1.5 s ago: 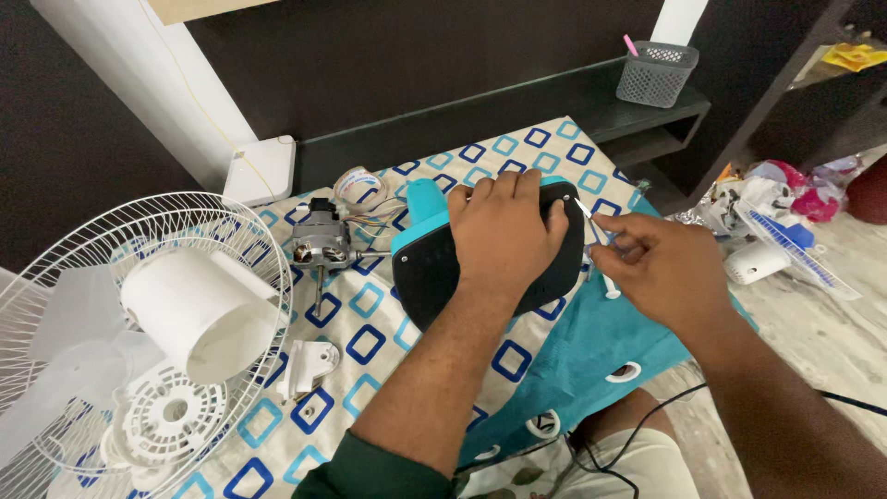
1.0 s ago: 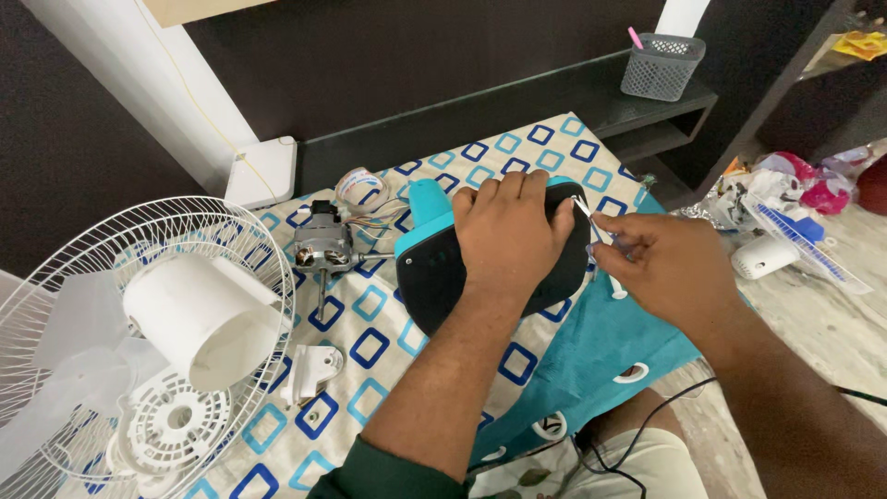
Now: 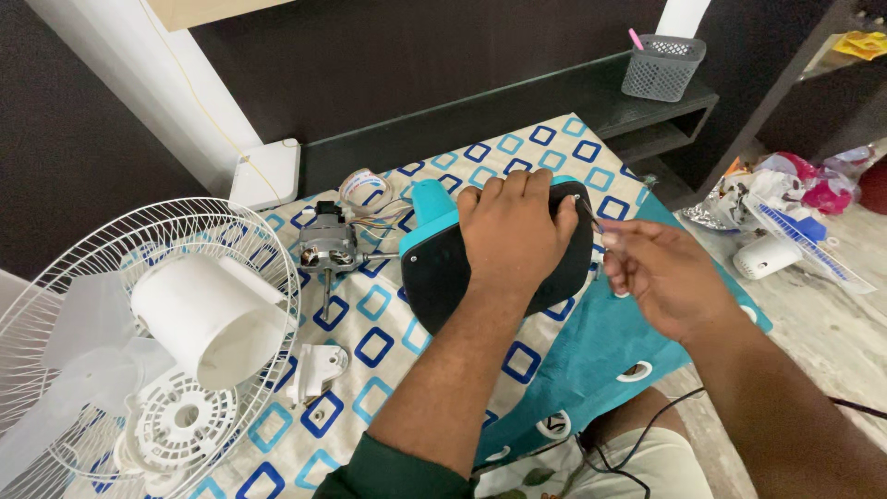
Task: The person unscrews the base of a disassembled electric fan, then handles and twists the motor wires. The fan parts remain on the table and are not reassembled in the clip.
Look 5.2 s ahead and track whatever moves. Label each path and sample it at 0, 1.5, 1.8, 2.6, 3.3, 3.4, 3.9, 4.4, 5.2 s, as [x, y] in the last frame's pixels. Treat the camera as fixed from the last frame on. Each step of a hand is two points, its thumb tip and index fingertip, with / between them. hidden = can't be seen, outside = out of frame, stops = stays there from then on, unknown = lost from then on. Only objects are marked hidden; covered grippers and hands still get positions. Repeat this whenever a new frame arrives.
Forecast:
right hand: [616, 234]/[599, 229] [605, 236]/[591, 229] [589, 254]/[598, 217] [591, 256]/[596, 223] [596, 251]/[596, 229] [592, 255]/[602, 225] [587, 254]/[592, 221] [625, 214]/[600, 222] [586, 255]/[596, 218]

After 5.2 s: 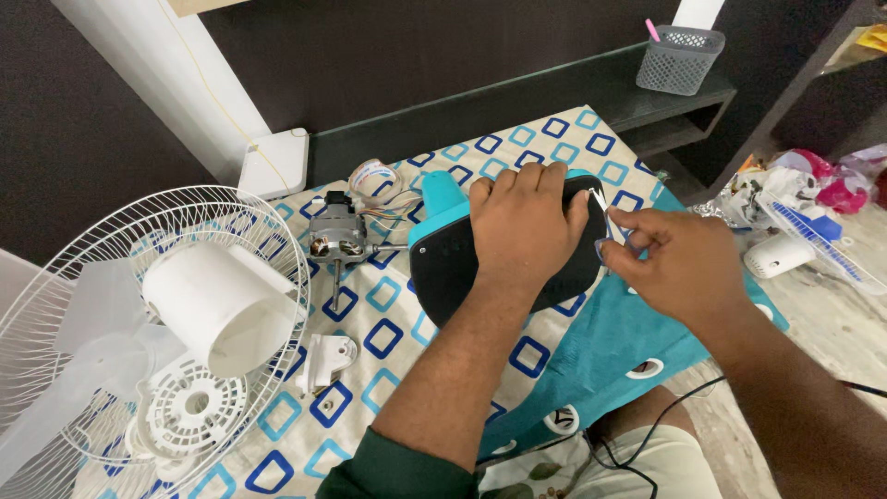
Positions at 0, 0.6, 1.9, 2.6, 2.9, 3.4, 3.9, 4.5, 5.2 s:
small metal scissors: [613, 226] [613, 224] [613, 224] [586, 253] [517, 301] [404, 380] [383, 377] stops
left hand: [581, 197]/[557, 169] [582, 196]/[557, 170] [584, 197]/[561, 167] [571, 196]/[561, 150] [550, 292]/[554, 260] [335, 450]/[326, 436] [292, 442]/[282, 420] [307, 433]/[305, 435] [496, 395]/[501, 407]
right hand: [605, 251]/[617, 214] [614, 249]/[619, 215] [616, 242]/[616, 226] [603, 277]/[588, 260] [550, 372]/[542, 354] [420, 394]/[415, 378] [407, 375]/[392, 372] [406, 404]/[405, 390] [511, 397]/[508, 387]

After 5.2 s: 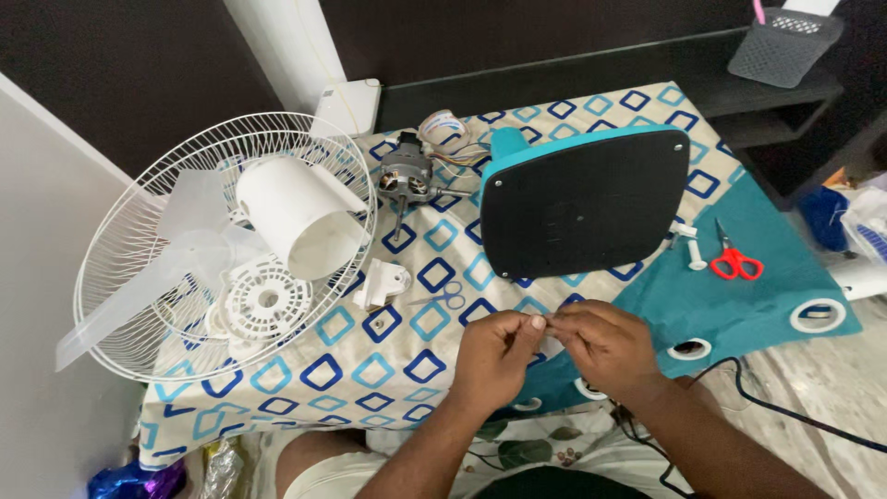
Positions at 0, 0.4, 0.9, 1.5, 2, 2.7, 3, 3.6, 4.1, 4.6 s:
small silver screw: [546, 320] [663, 245] [660, 243] [650, 244] [650, 246] [649, 244] [647, 244] [652, 241] [650, 242] [656, 233]
left hand: [544, 320]/[545, 334] [519, 253]/[463, 215] [525, 244]/[501, 231] [525, 242]/[503, 226] stops
right hand: [554, 330]/[554, 320] [663, 254]/[673, 236] [661, 253]/[661, 243] [652, 253]/[658, 247] [648, 249]/[648, 229] [646, 255]/[662, 229] [644, 251]/[657, 245] [649, 243]/[659, 250] [650, 246]/[656, 242] [654, 235]/[661, 240]

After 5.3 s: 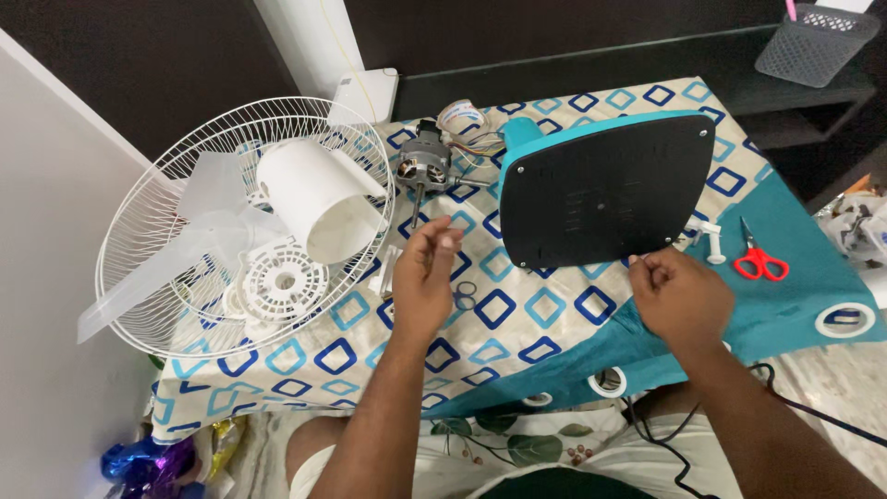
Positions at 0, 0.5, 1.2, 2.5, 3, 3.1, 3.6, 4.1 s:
small metal scissors: [459, 295] [464, 297] [570, 320] [687, 275] [696, 258] [695, 259] stops
left hand: [451, 239]/[455, 221] [461, 306]/[474, 277] [572, 356]/[577, 350] [546, 260]/[501, 213] [531, 242]/[503, 202] [530, 242]/[504, 202] [528, 241]/[502, 197] [529, 239]/[506, 194]
right hand: [634, 260]/[648, 270] [630, 267]/[647, 274] [586, 329]/[579, 316] [678, 292]/[687, 269] [687, 281]/[703, 259] [685, 283]/[702, 261] [689, 281]/[701, 261] [687, 285]/[698, 273]

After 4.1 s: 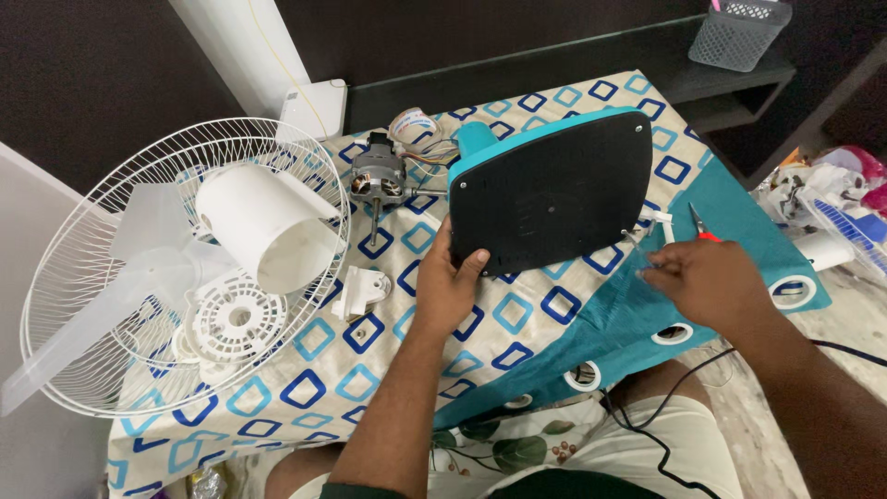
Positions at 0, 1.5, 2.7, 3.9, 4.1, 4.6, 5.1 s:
right hand: [647, 279]/[656, 266] [636, 263]/[632, 270] [652, 273]/[660, 253] [633, 281]/[646, 272] [634, 277]/[651, 261] [638, 280]/[652, 272] [647, 241]/[639, 256]

